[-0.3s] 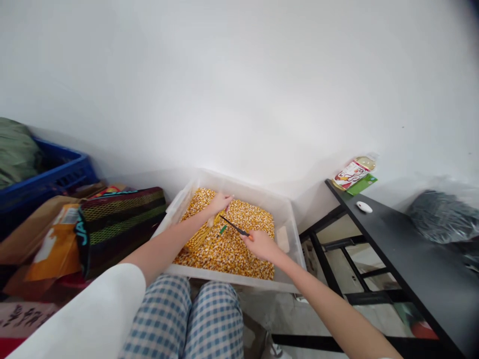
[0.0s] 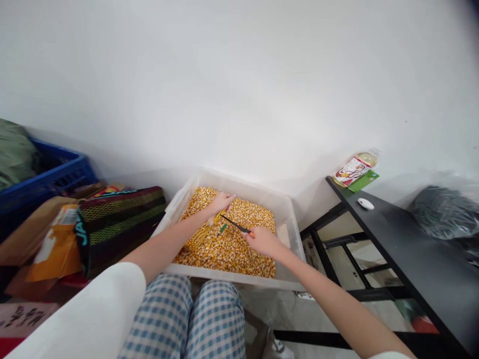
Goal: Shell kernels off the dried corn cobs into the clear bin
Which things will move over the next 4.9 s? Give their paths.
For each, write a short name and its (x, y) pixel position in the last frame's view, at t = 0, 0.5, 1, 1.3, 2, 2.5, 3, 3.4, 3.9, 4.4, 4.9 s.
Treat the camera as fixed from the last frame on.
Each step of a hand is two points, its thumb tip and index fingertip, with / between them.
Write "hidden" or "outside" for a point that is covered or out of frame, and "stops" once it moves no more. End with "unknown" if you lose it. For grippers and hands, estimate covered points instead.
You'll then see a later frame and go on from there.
partly shelled yellow corn cob: (215, 217) (218, 226) (214, 214) (213, 214) (215, 217) (217, 227) (215, 227) (214, 214) (212, 213) (212, 214) (213, 225)
left hand: (236, 197)/(230, 208) (246, 215)/(235, 223) (230, 194)/(226, 206) (228, 193)/(225, 206) (239, 202)/(231, 213) (244, 212)/(235, 222) (245, 212)/(235, 223) (234, 198)/(226, 209) (224, 190)/(221, 205) (224, 190)/(222, 205) (240, 202)/(232, 215)
right hand: (245, 233)/(250, 241) (251, 230)/(262, 236) (245, 226)/(254, 235) (243, 229)/(250, 238) (245, 229)/(256, 236) (245, 230)/(254, 235) (243, 230)/(251, 236) (239, 227)/(248, 230) (240, 230)/(247, 238) (237, 229)/(242, 235) (241, 228)/(252, 234)

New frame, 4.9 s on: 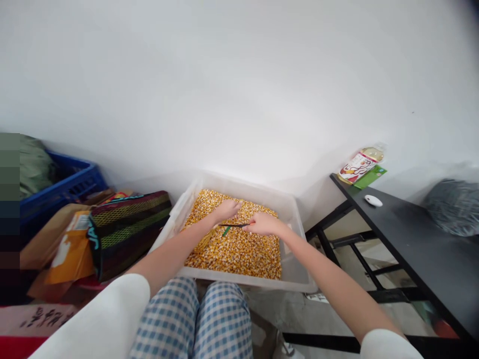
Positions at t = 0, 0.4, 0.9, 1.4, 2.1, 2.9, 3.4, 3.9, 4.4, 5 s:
black scissors with orange handles: (239, 225) (238, 224) (240, 225) (241, 224) (247, 224) (240, 230) (241, 232) (227, 232) (228, 231) (239, 235)
partly shelled yellow corn cob: (217, 226) (216, 216) (217, 216) (219, 227) (219, 220) (216, 217) (217, 215) (211, 217) (218, 219) (218, 216)
left hand: (243, 203)/(236, 216) (227, 191)/(226, 207) (229, 193)/(226, 207) (243, 201)/(237, 217) (235, 194)/(229, 208) (238, 203)/(230, 209) (240, 200)/(231, 205) (235, 203)/(235, 203) (239, 208)/(239, 210) (235, 199)/(230, 208)
right hand: (244, 229)/(255, 235) (243, 229)/(252, 236) (244, 229)/(255, 235) (246, 227)/(256, 231) (252, 228)/(262, 233) (244, 235)/(252, 241) (246, 237)/(253, 243) (234, 241)/(240, 242) (234, 239)/(239, 240) (245, 242)/(251, 246)

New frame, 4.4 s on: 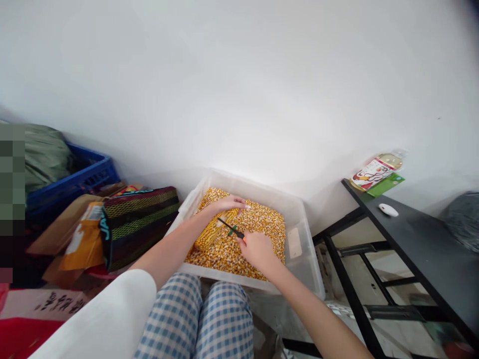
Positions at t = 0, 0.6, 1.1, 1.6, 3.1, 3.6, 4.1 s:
black scissors with orange handles: (235, 230) (246, 236) (244, 236) (247, 232) (245, 226) stops
left hand: (247, 208)/(247, 210) (243, 198)/(237, 208) unknown
right hand: (240, 239)/(246, 240) (252, 243)/(258, 247) (248, 242)/(252, 250) (251, 239)/(256, 245) (251, 231)/(258, 235) (252, 232)/(259, 238) (251, 233)/(258, 243)

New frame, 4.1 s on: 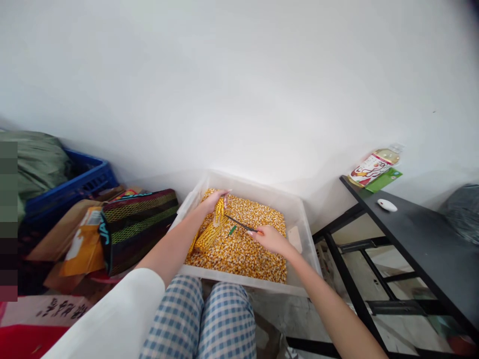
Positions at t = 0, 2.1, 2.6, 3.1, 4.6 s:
black scissors with orange handles: (245, 226) (246, 224) (249, 224) (241, 227) (234, 231)
left hand: (230, 190)/(226, 200) (236, 194)/(230, 204) (245, 204)/(237, 212) (229, 193)/(229, 199) (226, 192)/(226, 198)
right hand: (250, 233)/(258, 243) (251, 231)/(257, 234) (255, 230)/(263, 230) (251, 234)/(254, 233) (246, 243)/(246, 238)

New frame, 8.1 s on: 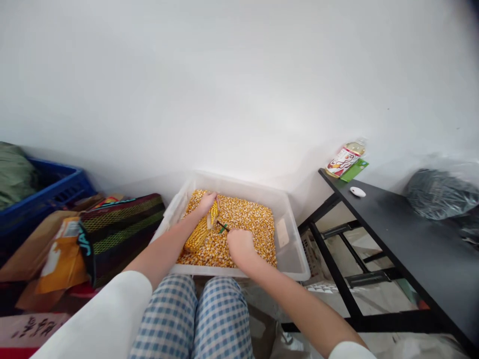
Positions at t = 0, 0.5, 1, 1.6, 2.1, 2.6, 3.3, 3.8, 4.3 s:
black scissors with orange handles: (225, 227) (227, 230) (229, 230) (231, 226) (233, 225) (232, 227) (235, 228) (230, 226) (229, 226)
partly shelled yellow corn cob: (213, 214) (210, 212) (210, 213) (211, 213) (213, 215) (213, 223) (215, 225) (207, 211) (207, 211)
left hand: (217, 193)/(215, 200) (214, 190)/(213, 197) (215, 191)/(214, 198) (217, 191)/(217, 199) (224, 194)/(222, 204) (234, 200)/(228, 210) (238, 204)/(233, 216) (214, 190)/(217, 200) (209, 189)/(213, 197)
right hand: (235, 237)/(233, 239) (232, 238)/(237, 239) (233, 237)/(239, 245) (235, 232)/(241, 235) (235, 229)/(244, 234) (237, 232)/(248, 238) (238, 234)/(248, 239) (236, 231)/(243, 235) (233, 232)/(238, 237)

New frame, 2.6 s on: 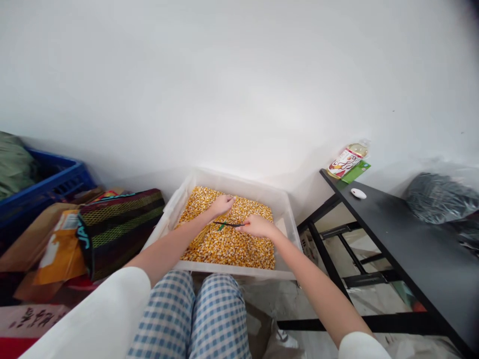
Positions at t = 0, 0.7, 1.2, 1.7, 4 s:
partly shelled yellow corn cob: (214, 220) (216, 223) (209, 208) (208, 208) hidden
left hand: (235, 198)/(230, 208) (240, 202)/(234, 214) (216, 187)/(218, 198) (211, 186)/(215, 194) unknown
right hand: (238, 230)/(249, 236) (238, 232)/(249, 238) (237, 229)/(244, 234) (234, 229)/(238, 235) (235, 230)/(239, 238)

